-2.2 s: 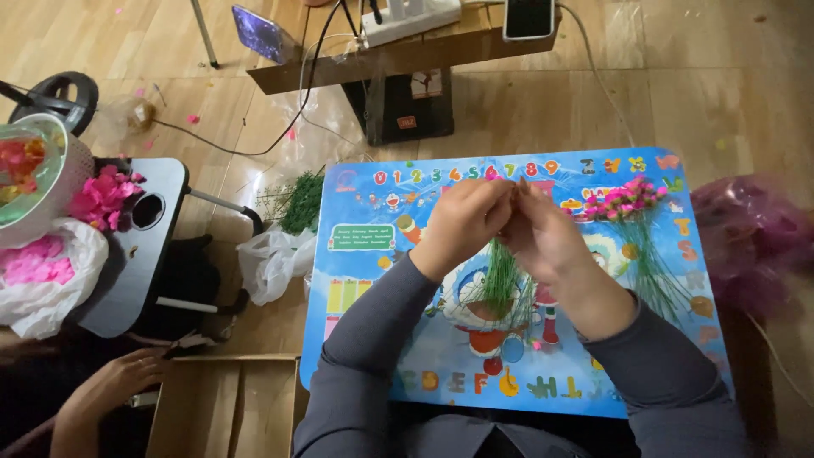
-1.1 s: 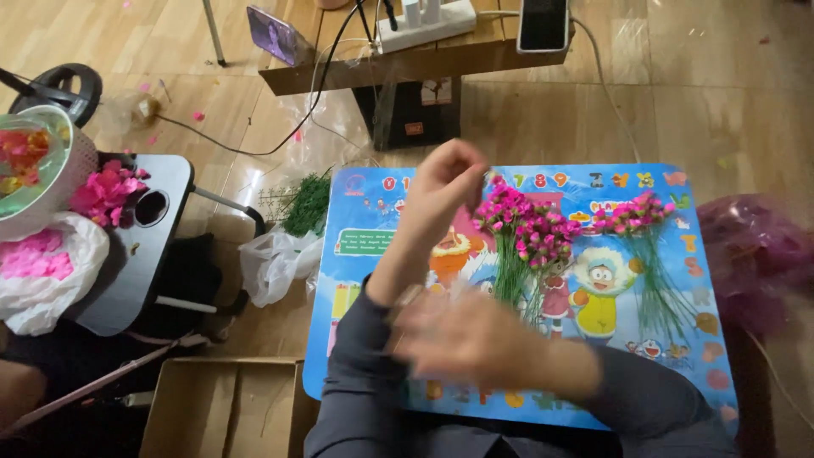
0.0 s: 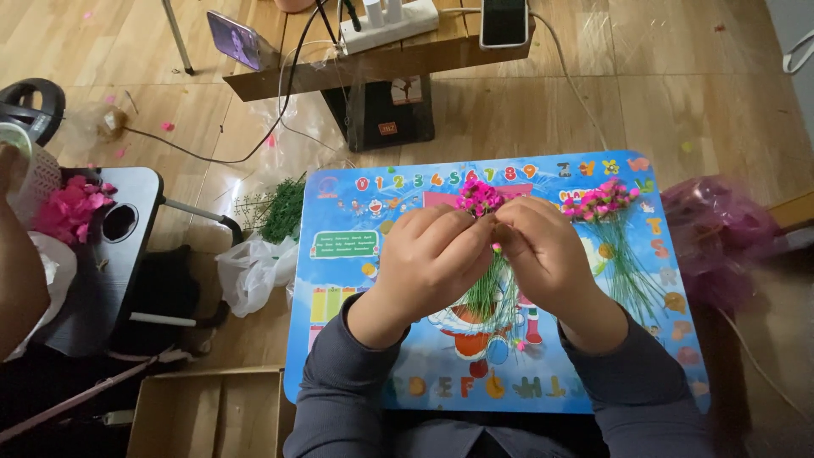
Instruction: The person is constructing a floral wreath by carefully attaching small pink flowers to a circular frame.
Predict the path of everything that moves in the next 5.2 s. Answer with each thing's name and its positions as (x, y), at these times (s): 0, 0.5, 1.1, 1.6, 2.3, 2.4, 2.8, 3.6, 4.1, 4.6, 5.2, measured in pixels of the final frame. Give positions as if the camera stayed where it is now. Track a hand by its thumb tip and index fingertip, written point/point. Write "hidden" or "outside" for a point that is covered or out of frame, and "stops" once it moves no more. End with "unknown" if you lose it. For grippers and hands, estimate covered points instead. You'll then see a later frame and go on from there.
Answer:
left hand: (489, 233)/(493, 225) (490, 229)/(490, 225) (495, 233)/(493, 229) (496, 231)/(498, 226) (495, 230)/(494, 225) (494, 232)/(498, 225) (494, 235)/(495, 228) (499, 261)/(498, 266) (501, 261)/(508, 262) (496, 247)/(505, 253) (496, 241)/(501, 238)
right hand: (498, 221)/(491, 245) (507, 231)/(493, 230) (501, 236)/(499, 222) (514, 231)/(490, 253) (502, 226)/(505, 230) (505, 235)/(495, 247) (506, 229)/(499, 245) (514, 254)/(514, 249) (515, 254)/(515, 252) (507, 244)/(513, 242) (505, 234)/(507, 240)

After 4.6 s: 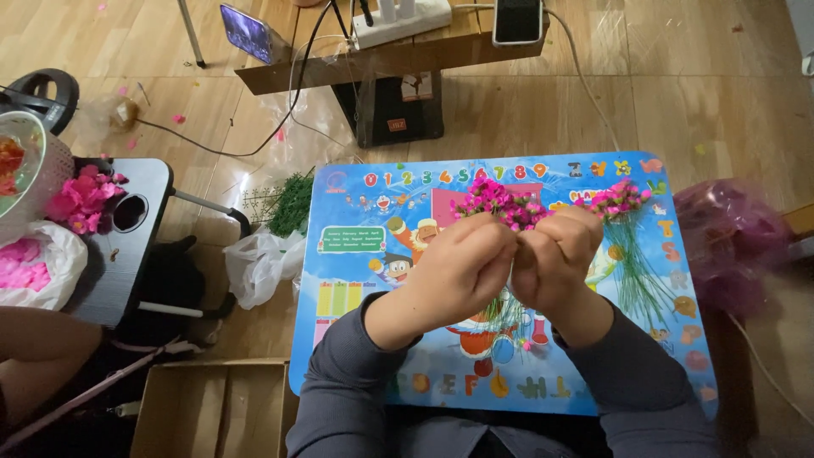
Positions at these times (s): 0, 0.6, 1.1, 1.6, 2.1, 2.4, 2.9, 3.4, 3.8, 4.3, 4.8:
small pink flower sprig on a thin wrapped stem: hidden hidden (519, 230) (503, 229) (504, 236) (503, 234) (509, 221) (505, 225) (488, 234) (493, 231) (506, 231)
left hand: (506, 246)/(515, 253) (506, 241)/(511, 238) (509, 230)/(508, 229) (491, 237)/(492, 245) (494, 243)/(487, 256) (494, 244)/(487, 262) (494, 238)/(498, 236) (496, 234)/(505, 225) (483, 244)/(478, 247) (488, 249)/(483, 251) (495, 238)/(495, 240)
right hand: (516, 244)/(522, 241) (515, 234)/(516, 239) (532, 214)/(512, 218) (512, 232)/(499, 240) (515, 235)/(505, 242) (515, 234)/(500, 248) (521, 223)/(509, 250) (514, 219)/(510, 245) (502, 235)/(500, 260) (500, 229)/(500, 251) (513, 230)/(509, 238)

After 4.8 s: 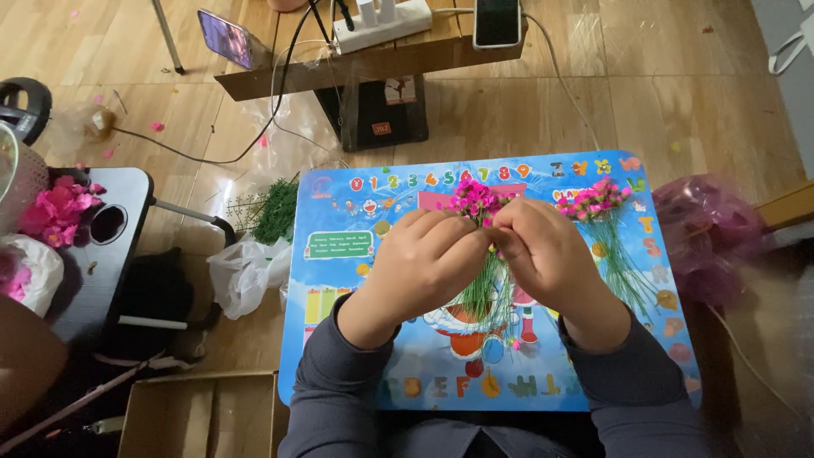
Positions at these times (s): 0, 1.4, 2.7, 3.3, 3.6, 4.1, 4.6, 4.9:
small pink flower sprig on a thin wrapped stem: (490, 232) (500, 245) (510, 236) (498, 238) (499, 237) (492, 236) (489, 237) (505, 236)
left hand: (479, 239)/(479, 241) (487, 250)/(491, 249) (517, 260)/(509, 241) (487, 245)/(498, 239) (487, 244)/(499, 238) (477, 242)/(491, 240) (473, 248)/(485, 249) (486, 242)/(499, 242)
right hand: (496, 230)/(493, 238) (502, 249)/(488, 246) (523, 236)/(517, 251) (504, 245)/(502, 239) (509, 242)/(504, 245) (496, 239)/(501, 232) (486, 245)/(492, 241) (506, 230)/(509, 233)

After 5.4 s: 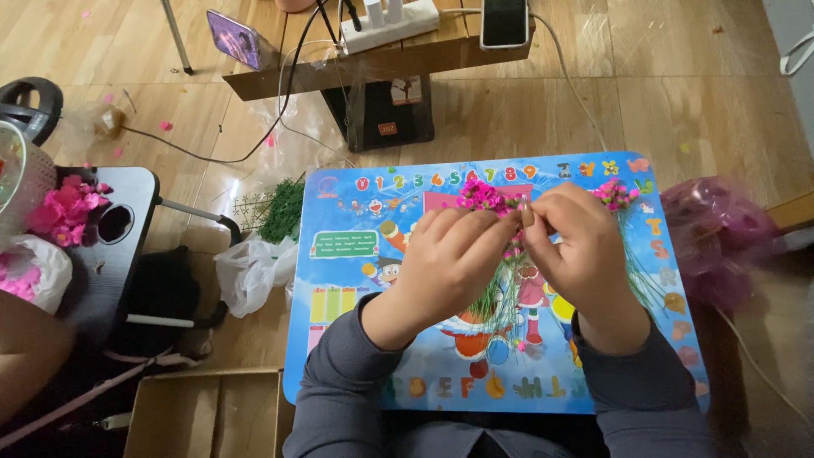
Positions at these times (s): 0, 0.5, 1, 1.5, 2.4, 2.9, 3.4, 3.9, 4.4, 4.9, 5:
small pink flower sprig on a thin wrapped stem: (521, 211) (520, 217) (509, 225) (497, 237) (514, 230) (510, 222) (529, 220) (510, 223) (513, 228) (506, 219) (506, 219)
left hand: (501, 231)/(514, 223) (488, 229)/(506, 224) (502, 232)/(508, 208) (487, 239)/(502, 228) (494, 234)/(506, 226) (493, 224)/(499, 217) (491, 229)/(515, 216) (480, 224)/(496, 208) (480, 231)/(494, 220) stops
right hand: (525, 206)/(530, 228) (532, 210)/(537, 233) (516, 234)/(521, 241) (496, 242)/(503, 237) (527, 225)/(525, 241) (500, 233)/(507, 210) (507, 226)/(510, 221) (505, 221)/(509, 208) (498, 230)/(507, 212) (510, 222)/(508, 211) (509, 223)/(507, 212)

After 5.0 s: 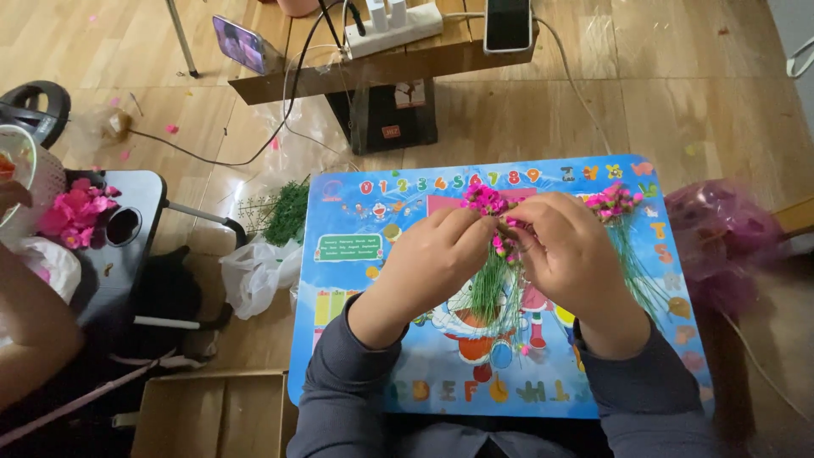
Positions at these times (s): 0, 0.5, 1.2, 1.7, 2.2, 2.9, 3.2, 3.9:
small pink flower sprig on a thin wrapped stem: (507, 224) (507, 229) (500, 232) (492, 237) (484, 235) (506, 230) (508, 228) (507, 224)
left hand: (483, 236)/(490, 225) (481, 240)/(492, 232) (475, 236)/(492, 234) (474, 242)/(488, 242) (479, 248)/(485, 244) (483, 239)/(492, 216) (494, 233)/(503, 212) (493, 231)/(499, 217)
right hand: (510, 228)/(508, 217) (509, 231)/(504, 221) (505, 232)/(504, 232) (496, 241)/(496, 247) (490, 245)/(486, 247) (509, 236)/(505, 214) (494, 233)/(506, 231) (506, 223)/(506, 239)

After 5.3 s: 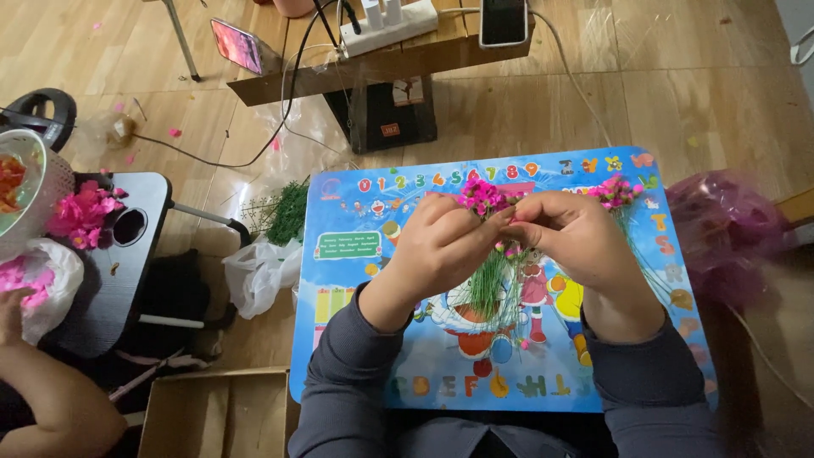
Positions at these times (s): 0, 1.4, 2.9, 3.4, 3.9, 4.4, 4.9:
small pink flower sprig on a thin wrapped stem: (510, 224) (523, 226) (523, 210) (506, 215) (513, 217) (508, 209) (505, 207)
left hand: (497, 224)/(505, 217) (496, 228)/(505, 226) (483, 251)/(496, 240) (483, 243)/(490, 232) (484, 246)/(490, 237) (485, 242)/(491, 234) (480, 245)/(492, 242)
right hand: (509, 228)/(510, 234) (507, 236)/(522, 223) (508, 214)/(531, 205) (494, 232)/(506, 200) (503, 223)/(512, 207) (533, 191)/(522, 194) (499, 217)/(507, 205)

